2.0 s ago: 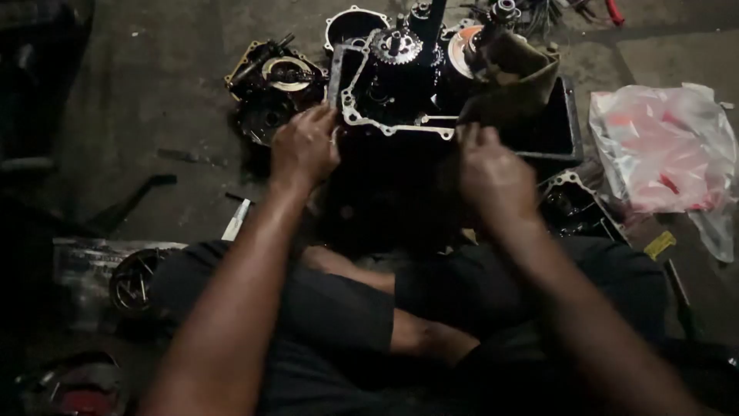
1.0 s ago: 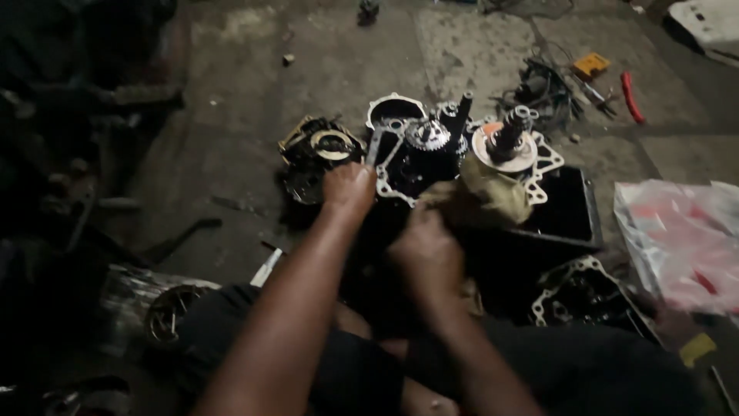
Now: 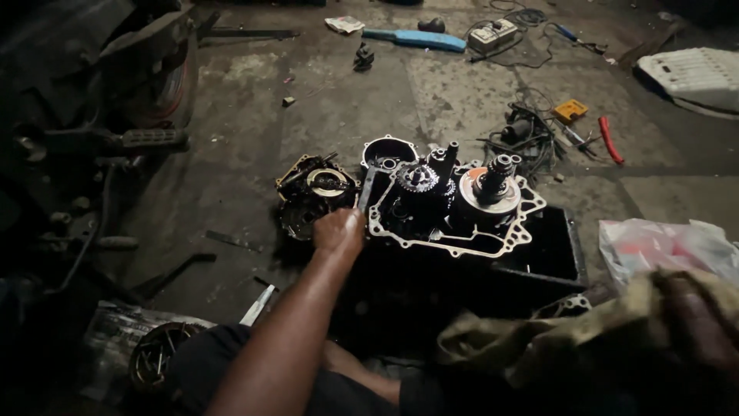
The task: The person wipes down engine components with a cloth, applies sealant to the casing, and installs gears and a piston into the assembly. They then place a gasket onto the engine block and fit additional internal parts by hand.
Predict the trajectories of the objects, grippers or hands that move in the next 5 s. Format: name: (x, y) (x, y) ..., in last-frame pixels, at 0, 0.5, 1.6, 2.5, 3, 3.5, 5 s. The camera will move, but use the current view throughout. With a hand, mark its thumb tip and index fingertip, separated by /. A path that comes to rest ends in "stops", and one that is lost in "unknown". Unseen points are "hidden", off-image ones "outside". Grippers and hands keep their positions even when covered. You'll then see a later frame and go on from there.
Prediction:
dirty beige cloth rag: (589, 341) (499, 247) (514, 248) (423, 245) (445, 294) (382, 239) (373, 297)
left hand: (353, 223)/(352, 227) (364, 216)/(359, 229) (361, 215)/(358, 225) (369, 238)/(368, 227) (354, 230)/(363, 226) (364, 239)/(366, 224) (330, 278)/(346, 265)
right hand: (675, 304)/(666, 280) (485, 278)/(467, 226) (496, 249)/(524, 228) (404, 259)/(418, 241) (454, 279)/(449, 246) (397, 262)/(393, 227) (406, 317)/(402, 267)

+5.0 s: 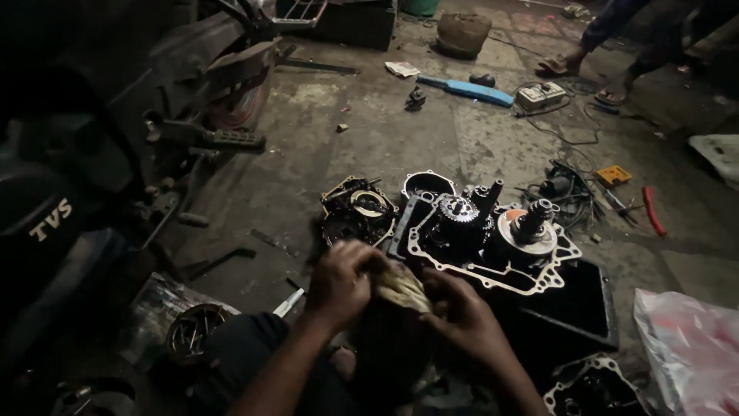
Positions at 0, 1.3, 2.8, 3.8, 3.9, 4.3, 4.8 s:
dirty beige cloth rag: (398, 295) (342, 250) (401, 274) (387, 236) (385, 211) (416, 215) (411, 224)
left hand: (364, 270)/(380, 260) (302, 205)/(314, 202) (425, 238)/(399, 220) (391, 222)/(384, 211) (417, 238)/(410, 219) (415, 225)/(414, 215) (401, 234)/(419, 222)
right hand: (425, 320)/(427, 274) (530, 262)/(536, 243) (516, 226)/(577, 204) (521, 222)/(564, 211) (524, 222)/(566, 212) (513, 220)/(551, 212) (512, 219)/(554, 212)

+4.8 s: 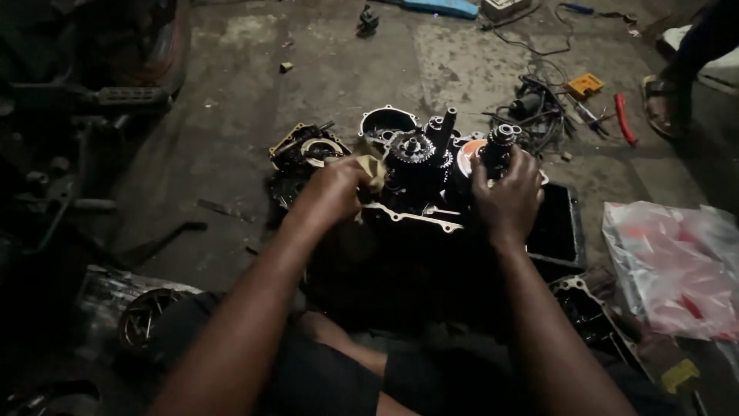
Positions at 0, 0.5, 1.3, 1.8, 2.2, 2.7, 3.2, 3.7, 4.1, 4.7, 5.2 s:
dirty beige cloth rag: (365, 179) (376, 168) (341, 167) (371, 194) (373, 188) (336, 175) (379, 178) (341, 183) (374, 165) (391, 145) (404, 148)
left hand: (355, 192)/(374, 176) (377, 175)/(371, 165) (366, 172)/(356, 160) (374, 171)/(364, 170) (379, 167)/(368, 158) (390, 153)/(383, 145) (383, 175)/(372, 170) (340, 159)/(345, 138) (376, 166)/(371, 164) (395, 155)/(391, 150) (402, 152)/(396, 146)
right hand: (474, 161)/(519, 148) (476, 162)/(518, 147) (478, 163)/(524, 148) (480, 165)/(525, 148) (477, 165)/(522, 150) (476, 166)/(521, 152) (478, 167)/(519, 154) (474, 168)/(520, 152) (469, 166)/(508, 152) (477, 163)/(507, 159) (475, 182)/(507, 162)

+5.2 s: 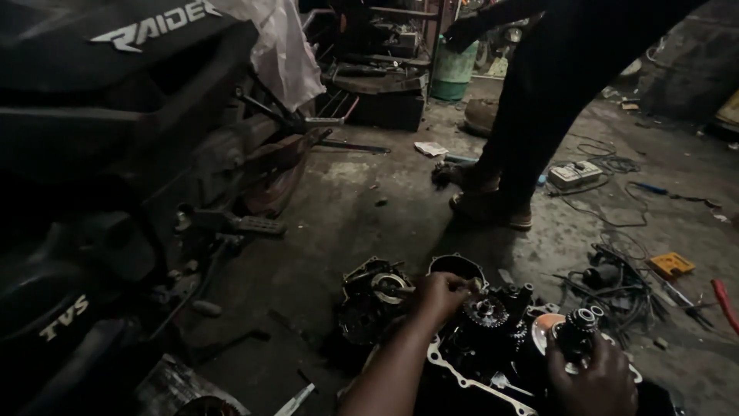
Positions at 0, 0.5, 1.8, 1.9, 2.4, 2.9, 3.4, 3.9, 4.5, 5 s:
dirty beige cloth rag: (471, 289) hidden (427, 326) (405, 328) (397, 352) (404, 323) (395, 321) (334, 318) (418, 337) (418, 338)
left hand: (468, 294)/(462, 285) (469, 325)/(462, 320) (433, 311)/(418, 310) (405, 308)/(397, 310) (377, 322)/(392, 318) (421, 327)/(425, 317) (427, 327)/(428, 318) (345, 286)/(347, 286) (431, 334)/(428, 336) (419, 308)/(414, 309)
right hand: (551, 348)/(590, 333) (529, 334)/(529, 317) (554, 338)/(541, 319) (563, 347)/(547, 333) (565, 356)/(607, 348) (556, 352)/(599, 342) (558, 348)/(601, 339) (561, 348)/(604, 339) stops

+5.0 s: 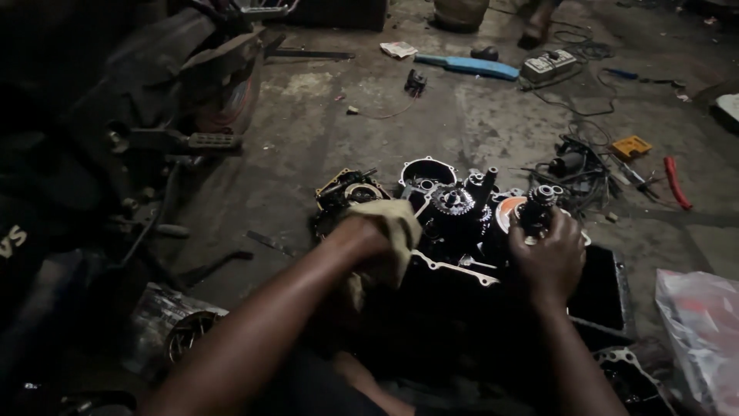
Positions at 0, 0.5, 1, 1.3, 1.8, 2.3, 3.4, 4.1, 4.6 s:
dirty beige cloth rag: (388, 237) (331, 234) (375, 224) (313, 231) (378, 215) (397, 205) (415, 208) (425, 195) (423, 192)
left hand: (387, 209)/(383, 212) (358, 201)/(366, 195) (391, 210)/(387, 210) (362, 217)/(359, 219) (406, 210)/(397, 209) (415, 195)/(416, 192) (416, 209)/(422, 211) (445, 195)/(429, 199) (438, 210)/(443, 207)
right hand: (515, 225)/(557, 210) (516, 225)/(560, 213) (514, 224)/(556, 210) (513, 223)/(556, 210) (510, 227)/(552, 212) (509, 232)/(551, 214) (513, 252)/(544, 224) (516, 255)/(548, 229) (514, 254)/(549, 229)

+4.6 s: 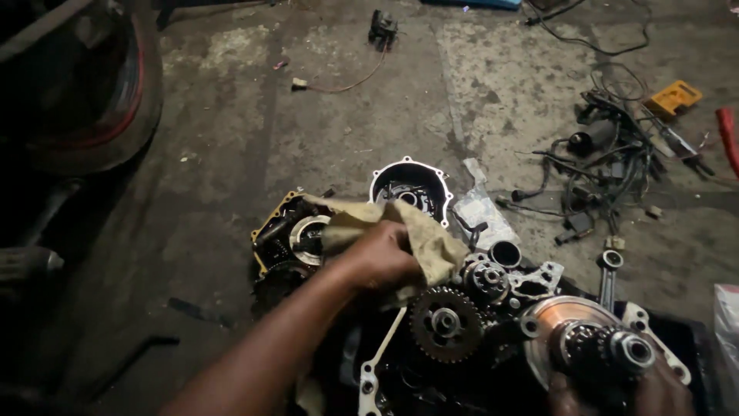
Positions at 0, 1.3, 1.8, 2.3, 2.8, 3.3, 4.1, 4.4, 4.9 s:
dirty beige cloth rag: (398, 240) (450, 217) (447, 242) (443, 228) (373, 367) outside outside outside outside
left hand: (424, 273)/(431, 259) (476, 204)/(488, 182) (458, 249)/(464, 245) (441, 230)/(438, 207) (382, 116)/(401, 7) unknown
right hand: (558, 366)/(620, 326) (566, 375)/(632, 326) (566, 378)/(633, 328) (566, 379)/(644, 334) outside outside outside outside outside

